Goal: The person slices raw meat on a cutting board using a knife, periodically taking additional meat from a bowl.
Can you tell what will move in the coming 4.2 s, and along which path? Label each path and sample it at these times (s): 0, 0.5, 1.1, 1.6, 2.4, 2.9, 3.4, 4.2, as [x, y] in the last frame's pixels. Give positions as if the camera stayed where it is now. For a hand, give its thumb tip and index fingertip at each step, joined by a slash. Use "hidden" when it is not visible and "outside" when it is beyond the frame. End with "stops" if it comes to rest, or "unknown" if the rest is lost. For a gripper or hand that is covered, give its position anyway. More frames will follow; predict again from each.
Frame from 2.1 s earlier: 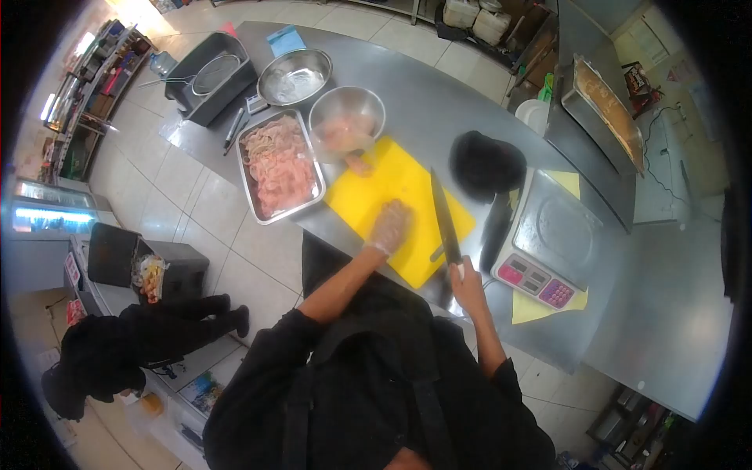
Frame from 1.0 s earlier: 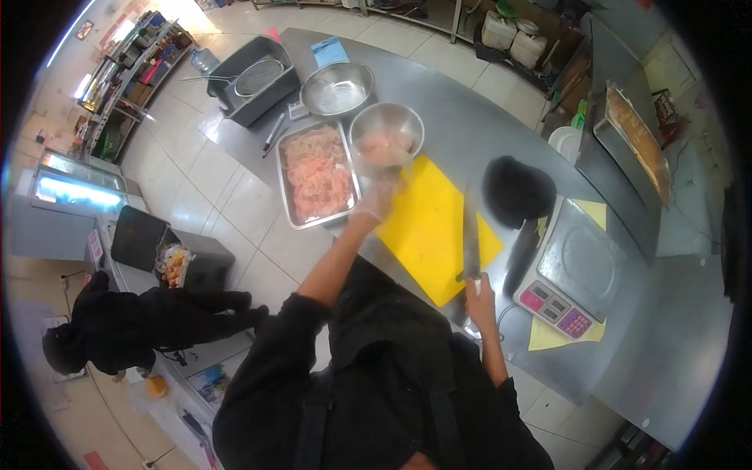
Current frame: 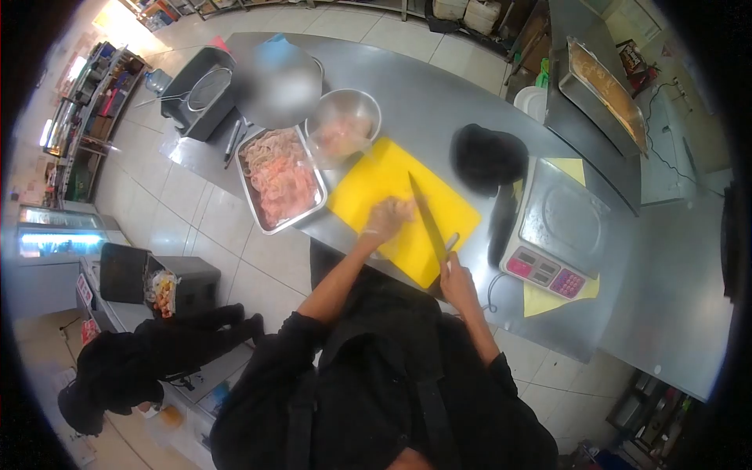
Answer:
large kitchen knife: [430, 223] [443, 225] [438, 228] [430, 227] [416, 195] [412, 222] [409, 231] [400, 214]
left hand: [411, 206]/[402, 212] [364, 214]/[356, 215] [399, 227]/[405, 216] [411, 210]/[425, 200] [404, 225]/[407, 214] [382, 222]/[381, 211] [392, 218]/[388, 213] [392, 228]/[383, 218]
right hand: [442, 263]/[449, 257] [455, 264]/[461, 260] [451, 270]/[456, 266] [444, 269]/[449, 266] [431, 234]/[438, 230] [430, 261]/[435, 258] [424, 271]/[429, 268] [415, 250]/[420, 242]

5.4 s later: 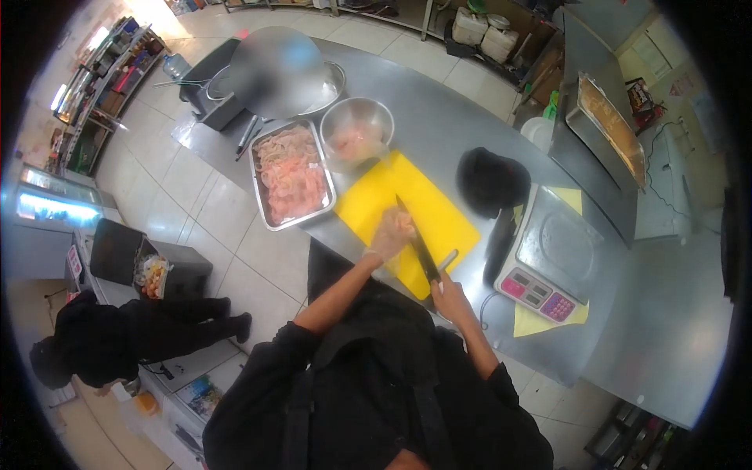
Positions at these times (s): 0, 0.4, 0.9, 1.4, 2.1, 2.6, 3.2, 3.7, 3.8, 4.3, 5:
large kitchen knife: [419, 244] [434, 229] [434, 231] [441, 238] [441, 225] [447, 228] [439, 244] [445, 242] [451, 240] [465, 242] [457, 241]
raw meat strip: [404, 223] [356, 205] [300, 188] hidden hidden hidden hidden hidden hidden hidden hidden
raw meat strip: hidden hidden hidden hidden [347, 155] [411, 91] [418, 233] [422, 226] [426, 227] [439, 231] [432, 233]
left hand: [411, 230]/[405, 214] [360, 203]/[355, 194] [309, 182]/[304, 178] [355, 149]/[352, 147] [331, 146]/[330, 147] [395, 111]/[416, 106] [405, 238]/[400, 232] [427, 239]/[423, 226] [426, 236]/[423, 227] [419, 237]/[420, 228] [412, 238]/[418, 229]
right hand: [434, 282]/[439, 272] [446, 272]/[448, 266] [442, 270]/[446, 267] [444, 277]/[447, 276] [444, 263]/[449, 253] [447, 266]/[449, 261] [446, 280]/[449, 280] [453, 279]/[455, 279] [454, 279]/[456, 279] [465, 272]/[467, 274] [460, 276]/[462, 276]

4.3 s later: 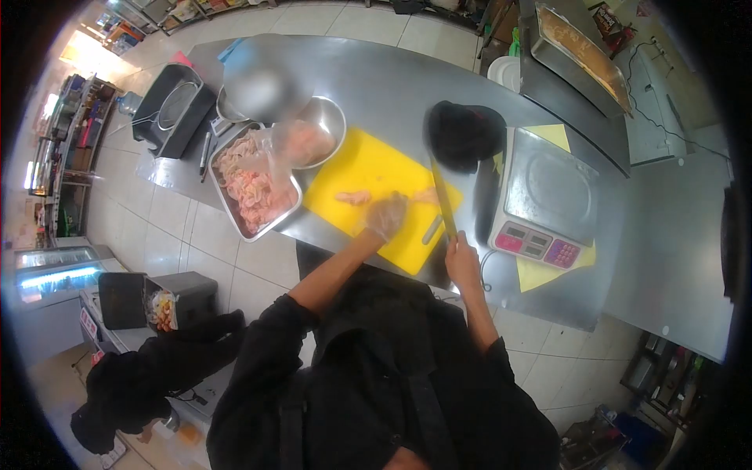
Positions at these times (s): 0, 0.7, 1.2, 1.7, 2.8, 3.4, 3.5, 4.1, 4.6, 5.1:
large kitchen knife: [445, 206] [437, 207] [433, 207] [431, 207] [412, 215] [407, 187] [430, 182] [433, 204] stops
raw meat strip: [418, 199] [412, 202] [415, 194] [410, 196] [409, 201] [395, 213] [411, 203] [403, 204] [280, 180] hidden
left hand: [399, 210]/[398, 201] [391, 212]/[395, 202] [418, 202]/[424, 190] [403, 205]/[406, 195] [391, 209]/[394, 202] [381, 226]/[388, 216] [388, 224]/[394, 211] [405, 213]/[404, 204] [292, 179]/[291, 171] [252, 188]/[247, 175]
right hand: [453, 238]/[456, 239] [448, 244]/[451, 242] [444, 244]/[447, 243] [448, 243]/[452, 244] [429, 255]/[434, 253] [420, 217]/[423, 208] [436, 219]/[441, 214] [444, 242]/[447, 243] [445, 236]/[445, 237] [441, 231]/[443, 229]

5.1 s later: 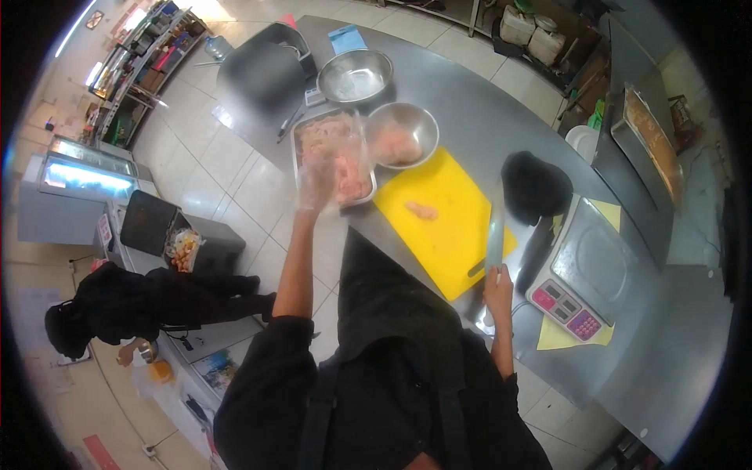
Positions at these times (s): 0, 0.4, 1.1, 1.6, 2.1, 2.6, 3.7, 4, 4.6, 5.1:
large kitchen knife: [495, 236] [486, 236] [490, 235] [477, 236] [478, 236] [476, 235] [454, 226] [460, 223] [472, 237] [465, 242]
small raw meat strip: [421, 210] [421, 210] [465, 227] [450, 231] [457, 237] [445, 242] [456, 235] [454, 238] [465, 240] [469, 237]
left hand: [335, 165]/[335, 152] [370, 146]/[369, 145] [478, 233]/[472, 232] [431, 231]/[426, 234] [449, 238]/[449, 234] [407, 251]/[409, 246] [441, 237]/[444, 234] [435, 242]/[448, 240] [452, 241]/[452, 236] [455, 243]/[454, 238]
right hand: [492, 267]/[493, 267] [485, 269]/[484, 272] [486, 271]/[484, 273] [482, 273]/[487, 269] [483, 273]/[486, 270] [482, 273]/[487, 267] [459, 263]/[463, 264] [467, 259]/[472, 261] [475, 276]/[479, 275] [470, 283]/[473, 283]

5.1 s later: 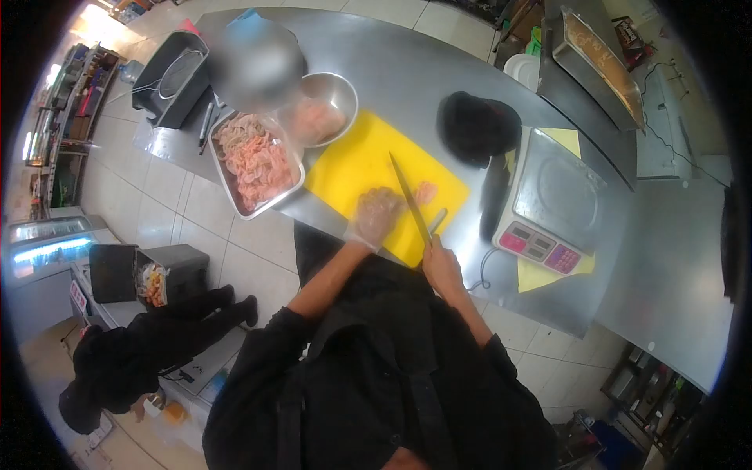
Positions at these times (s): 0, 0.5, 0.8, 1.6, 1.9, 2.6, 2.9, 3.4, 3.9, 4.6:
large kitchen knife: [412, 203] [398, 175] [420, 187] [445, 198] [440, 199] [442, 195] stops
small raw meat strip: [416, 196] [419, 196] [413, 200] [401, 196] [400, 195] [400, 186] [399, 181] [263, 186] hidden hidden
left hand: [402, 207]/[400, 201] [394, 212]/[401, 205] [397, 210]/[396, 202] [412, 207]/[409, 192] [397, 200]/[401, 197] [411, 194]/[413, 177] [406, 184]/[404, 175] [281, 173]/[276, 171] [276, 127]/[279, 119] [310, 125]/[309, 121]
right hand: [428, 246]/[432, 244] [412, 213]/[417, 207] [430, 229]/[432, 225] [452, 235]/[454, 235] [446, 236]/[447, 237] [445, 231]/[445, 232] [441, 232]/[440, 231] [443, 229]/[440, 232] [441, 228]/[438, 228] [441, 224]/[438, 224]

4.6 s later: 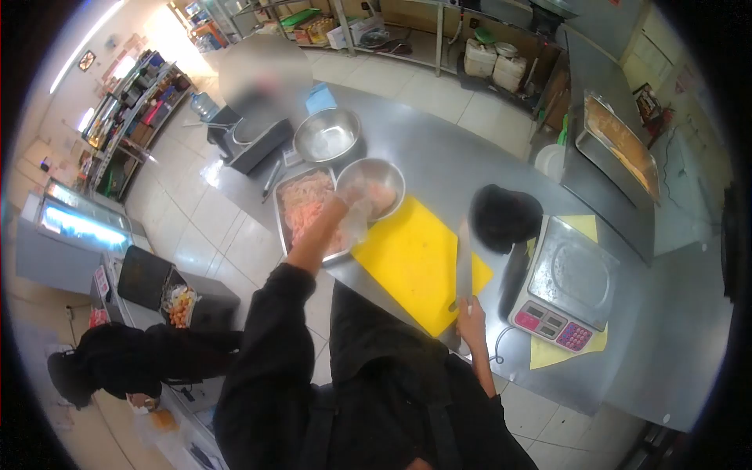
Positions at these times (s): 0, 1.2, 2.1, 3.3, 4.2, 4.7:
large kitchen knife: [464, 270] [482, 269] [467, 278] [450, 282] [450, 257] [446, 276]
left hand: [364, 201]/[363, 197] [442, 277]/[438, 272] [404, 262]/[402, 251] [445, 283]/[449, 276] [429, 272]/[428, 272] [424, 274]/[416, 272]
right hand: [463, 299]/[461, 300] [476, 303]/[477, 304] [474, 308]/[477, 310] [459, 320]/[463, 323] [453, 289]/[460, 287] [453, 312]/[458, 310]

